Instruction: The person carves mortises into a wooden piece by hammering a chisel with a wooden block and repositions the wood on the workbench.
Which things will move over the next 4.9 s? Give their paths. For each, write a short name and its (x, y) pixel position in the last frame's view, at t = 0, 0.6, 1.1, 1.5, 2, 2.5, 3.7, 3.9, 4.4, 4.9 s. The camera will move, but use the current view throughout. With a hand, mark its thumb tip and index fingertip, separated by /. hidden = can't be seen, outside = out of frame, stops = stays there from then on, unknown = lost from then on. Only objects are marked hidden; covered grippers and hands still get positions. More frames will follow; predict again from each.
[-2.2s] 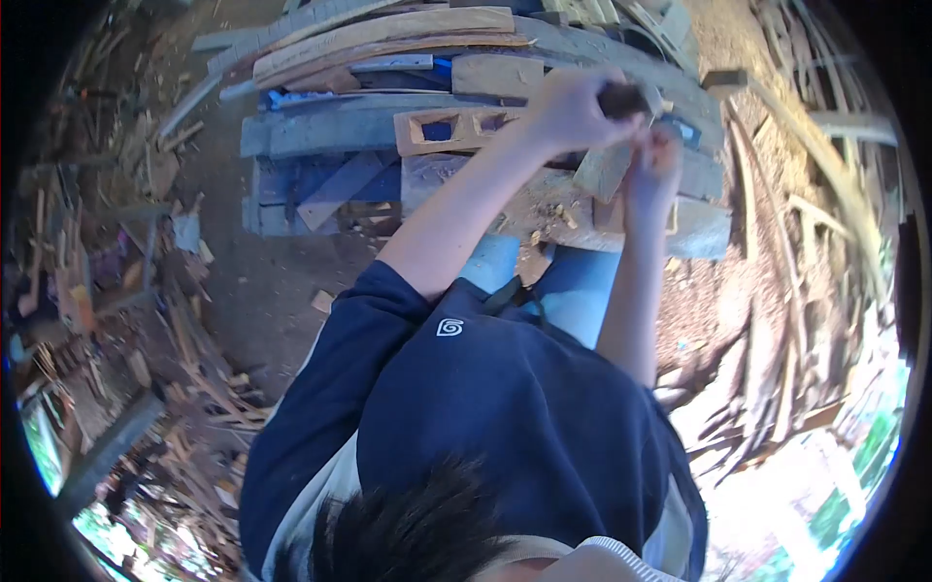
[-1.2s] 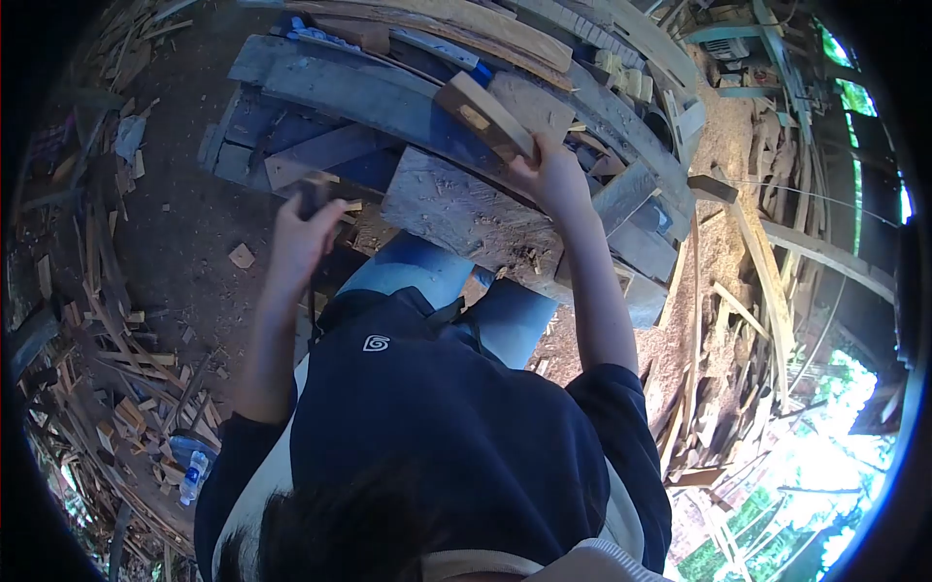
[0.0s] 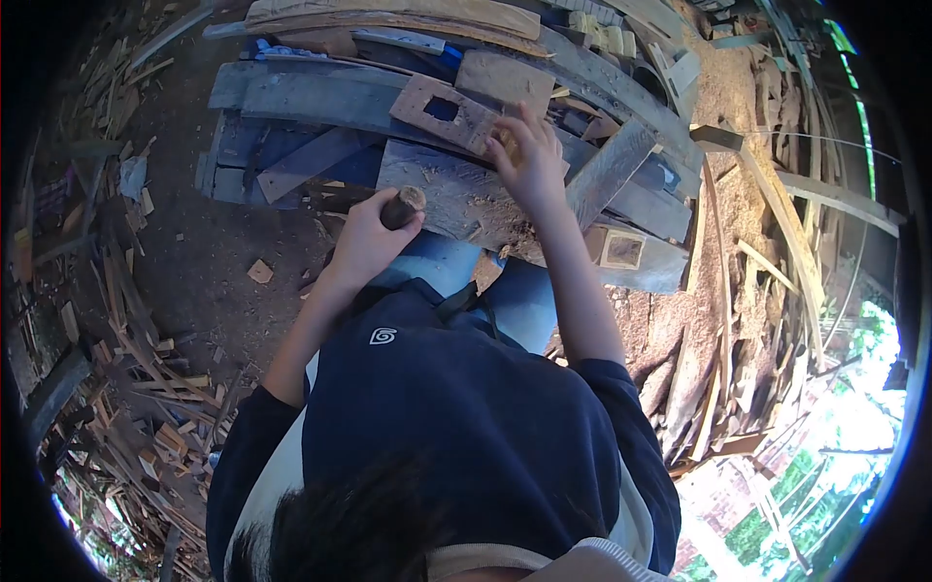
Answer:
wood-handled chisel: (398, 212) (407, 198) (454, 214) (404, 197) (377, 181) (391, 161) (506, 78) (512, 74) (525, 81) (499, 129)
light wooden piece with mortises: (469, 124) (509, 183) (493, 197) (491, 97) (484, 141) (484, 146) (511, 146) stops
left hand: (420, 217)/(411, 203) (442, 208)/(430, 198) (488, 243)/(484, 211) (446, 197)/(436, 182) (414, 179)/(406, 170) (428, 158)/(419, 157) (546, 62)/(534, 76) (553, 57)/(527, 78) (551, 72)/(533, 68) (525, 106)/(504, 103)
right hand: (486, 147)/(502, 123) (535, 179)/(507, 172) (496, 219)/(491, 197) (522, 134)/(535, 106) (497, 168)/(500, 138) (489, 175)/(493, 148) (512, 180)/(502, 143) stops

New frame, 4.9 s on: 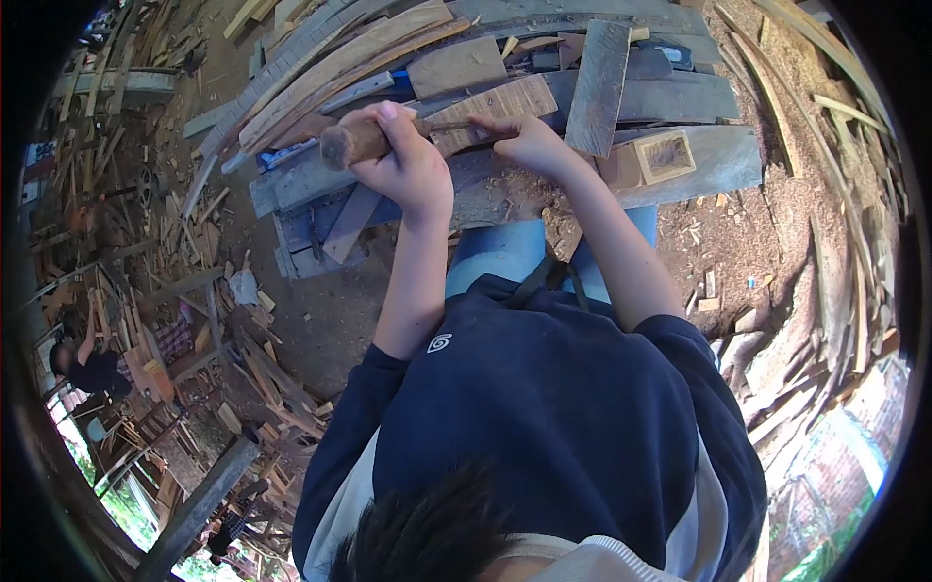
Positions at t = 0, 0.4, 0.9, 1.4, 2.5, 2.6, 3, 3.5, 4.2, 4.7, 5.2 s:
wood-handled chisel: (382, 135) (403, 184) (508, 223) (471, 144) (441, 62) (433, 58) (418, 66) (424, 65) (401, 66) (399, 60) (397, 54)
gray wooden hammering block: (599, 87) (599, 87) (599, 87) (599, 87) (374, 27) (395, 26) (691, 90) hidden hidden hidden hidden
left hand: (381, 106)/(374, 114) (413, 155)/(389, 164) (538, 202)/(519, 215) (504, 122)/(475, 120) (471, 49)/(427, 34) (462, 46)/(417, 31) (454, 53)/(405, 39) (458, 51)/(402, 36) (426, 48)/(385, 45) unknown
right hand: (503, 150)/(472, 121) (513, 157)/(482, 121) (511, 159)/(480, 119) (541, 126)/(543, 92) (504, 97)/(464, 14) unknown

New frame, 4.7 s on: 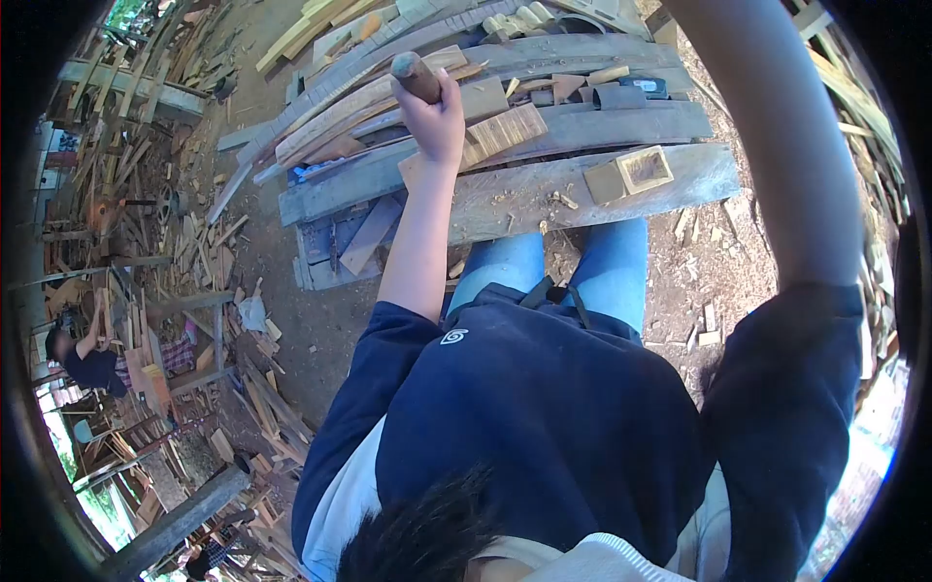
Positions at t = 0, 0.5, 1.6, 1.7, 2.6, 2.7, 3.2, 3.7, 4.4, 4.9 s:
wood-handled chisel: (427, 82) (426, 78) (390, 170) (390, 166) (430, 79) (431, 78) (435, 77) (445, 73) (460, 76) (456, 75)
gray wooden hammering block: hidden hidden (629, 159) (628, 173) (598, 193) (595, 193) (589, 181) (562, 18) (377, 37) outside

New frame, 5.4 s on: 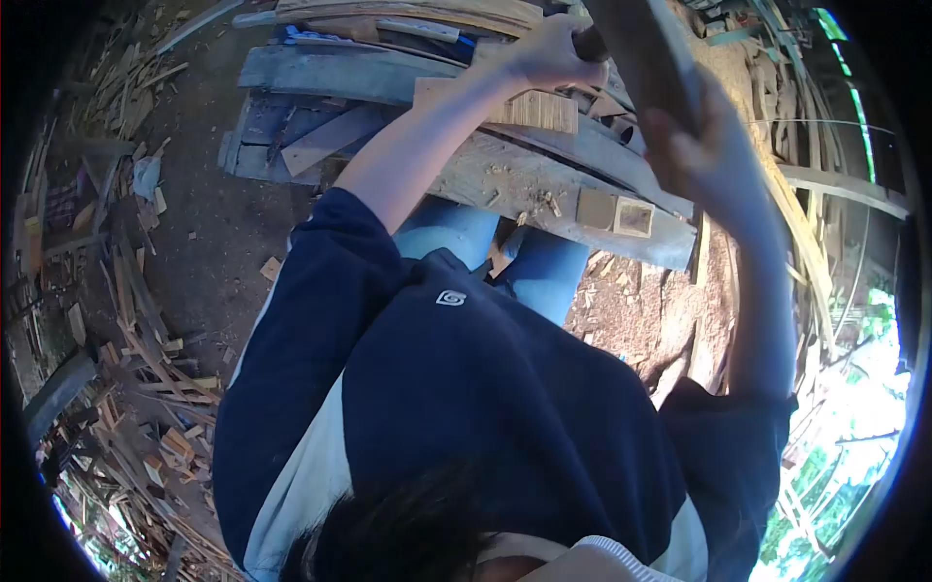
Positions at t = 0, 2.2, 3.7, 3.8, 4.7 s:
wood-handled chisel: (585, 47) (542, 63) (588, 37) (589, 39) (546, 38)
gray wooden hammering block: (648, 65) (572, 127) (887, 218) (765, 77) (667, 298)
left hand: (601, 84)/(605, 70) (608, 27)/(588, 32) (604, 60)/(597, 59) (603, 66)/(596, 64) (575, 69)/(562, 68)
right hand: (651, 111)/(663, 66) (556, 147)/(565, 147) (876, 154)/(859, 122) (735, 113)/(744, 79) (659, 305)/(664, 298)

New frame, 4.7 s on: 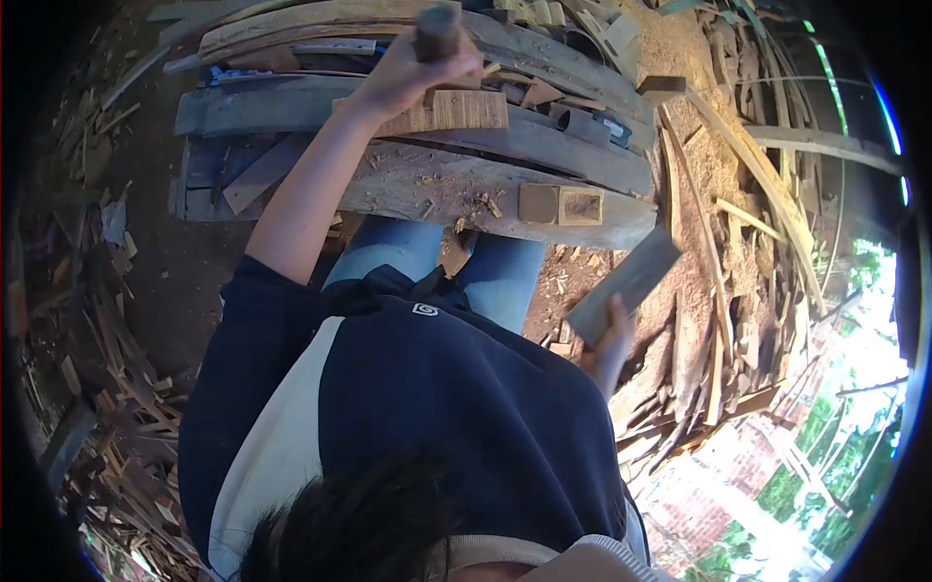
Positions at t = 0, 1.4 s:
wood-handled chisel: (435, 41) (392, 116)
gray wooden hammering block: (623, 287) (539, 297)
left hand: (470, 67)/(458, 68) (444, 130)/(428, 124)
right hand: (613, 297)/(621, 286) (537, 301)/(529, 297)

